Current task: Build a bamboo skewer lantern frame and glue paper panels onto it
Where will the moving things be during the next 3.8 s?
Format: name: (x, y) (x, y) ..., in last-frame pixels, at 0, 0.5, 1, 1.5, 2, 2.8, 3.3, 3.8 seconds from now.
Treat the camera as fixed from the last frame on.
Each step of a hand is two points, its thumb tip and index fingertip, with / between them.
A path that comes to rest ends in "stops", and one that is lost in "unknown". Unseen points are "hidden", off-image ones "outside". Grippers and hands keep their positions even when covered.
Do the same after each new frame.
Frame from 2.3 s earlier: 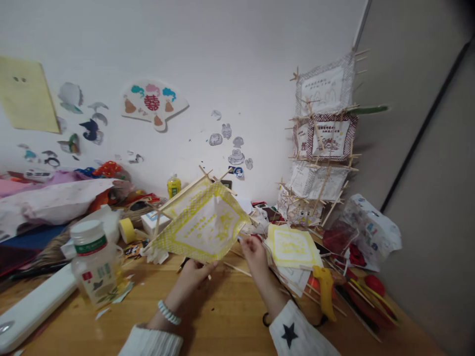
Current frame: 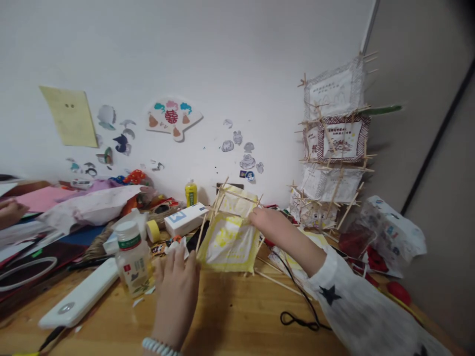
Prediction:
bamboo skewer lantern frame with yellow paper panels: (230, 231) (230, 249) (234, 248) (234, 255) (232, 254) (233, 249) stops
left hand: (195, 262)/(196, 250) (229, 282)/(233, 273) (231, 262)/(236, 260) (207, 263)/(214, 260) (211, 258)/(214, 263) (239, 249)/(237, 248) (236, 246)/(237, 251) (239, 255)/(240, 249)
right hand: (255, 221)/(252, 223) (249, 244)/(240, 238) (253, 254)/(252, 256) (264, 248)/(265, 251) (258, 241)/(262, 245) (256, 237)/(259, 242) (263, 236)/(262, 238) (342, 281)/(348, 277)

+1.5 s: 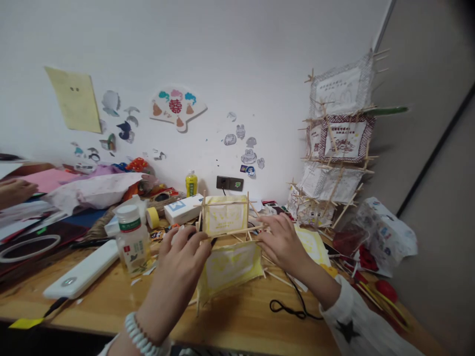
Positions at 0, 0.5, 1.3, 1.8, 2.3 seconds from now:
yellow hot glue gun: (330, 272) (330, 272) (330, 272) (330, 272) (331, 284)
left hand: (202, 249)/(210, 247) (207, 245)/(210, 250) (234, 238)/(232, 238) (231, 236)/(232, 240) (233, 243)/(235, 238)
right hand: (258, 239)/(259, 242) (253, 232)/(257, 237) (252, 228)/(254, 233) (258, 228)/(257, 229) (332, 276)/(338, 274)

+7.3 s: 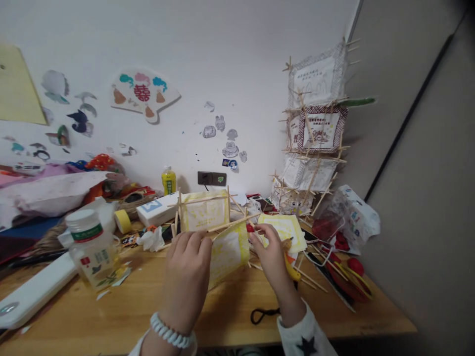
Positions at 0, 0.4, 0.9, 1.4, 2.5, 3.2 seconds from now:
left hand: (209, 244)/(211, 246) (211, 241)/(210, 248) (211, 240)/(209, 246) (209, 236)/(208, 244) (207, 237)/(208, 245) (185, 259)/(185, 259)
right hand: (253, 234)/(254, 230) (243, 227)/(246, 231) (243, 224)/(245, 227) (236, 224)/(242, 222) (242, 223)/(246, 228) (258, 237)/(260, 236)

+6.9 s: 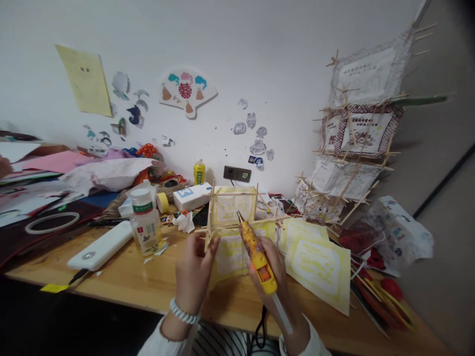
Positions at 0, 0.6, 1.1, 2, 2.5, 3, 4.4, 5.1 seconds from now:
yellow hot glue gun: (257, 257) (262, 266) (267, 270) (265, 273) (263, 276) hidden (238, 257) (242, 234)
left hand: (217, 238)/(210, 238) (214, 242)/(206, 234) (216, 230)/(220, 230) (213, 227)/(217, 230) (216, 231)/(218, 230) (212, 237)/(214, 231) (206, 236)/(208, 238) (206, 232)/(208, 234)
right hand: (252, 257)/(249, 243) (256, 265)/(251, 253) (259, 266)/(255, 262) (256, 268)/(248, 262) (254, 274)/(249, 260) unknown

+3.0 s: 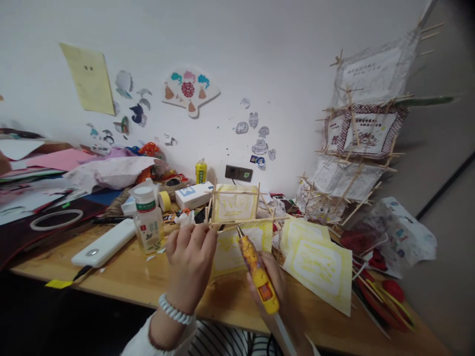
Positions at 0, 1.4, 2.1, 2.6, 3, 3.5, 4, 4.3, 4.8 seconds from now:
yellow hot glue gun: hidden (242, 255) (247, 233) (233, 222) stops

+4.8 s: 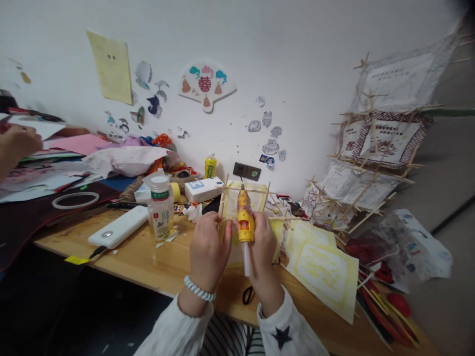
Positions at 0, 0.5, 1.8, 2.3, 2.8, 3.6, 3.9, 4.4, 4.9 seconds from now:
yellow hot glue gun: (245, 217) (245, 215) (267, 244) (257, 292) (239, 280) (244, 272) (242, 276) (243, 277) (242, 282)
left hand: (227, 222)/(224, 220) (227, 222)/(224, 221) (220, 243)/(216, 243) (219, 249)/(217, 254) (221, 269)/(224, 266) (222, 266)/(217, 265) (219, 267)/(218, 270) (221, 275)/(221, 277) (202, 267)/(203, 271)
right hand: (247, 220)/(246, 220) (247, 220)/(247, 220) (259, 237)/(261, 229) (258, 278)/(254, 275) (232, 279)/(237, 280) (237, 273)/(239, 279) (233, 279)/(239, 279) (231, 281)/(240, 285) (232, 284)/(239, 284)

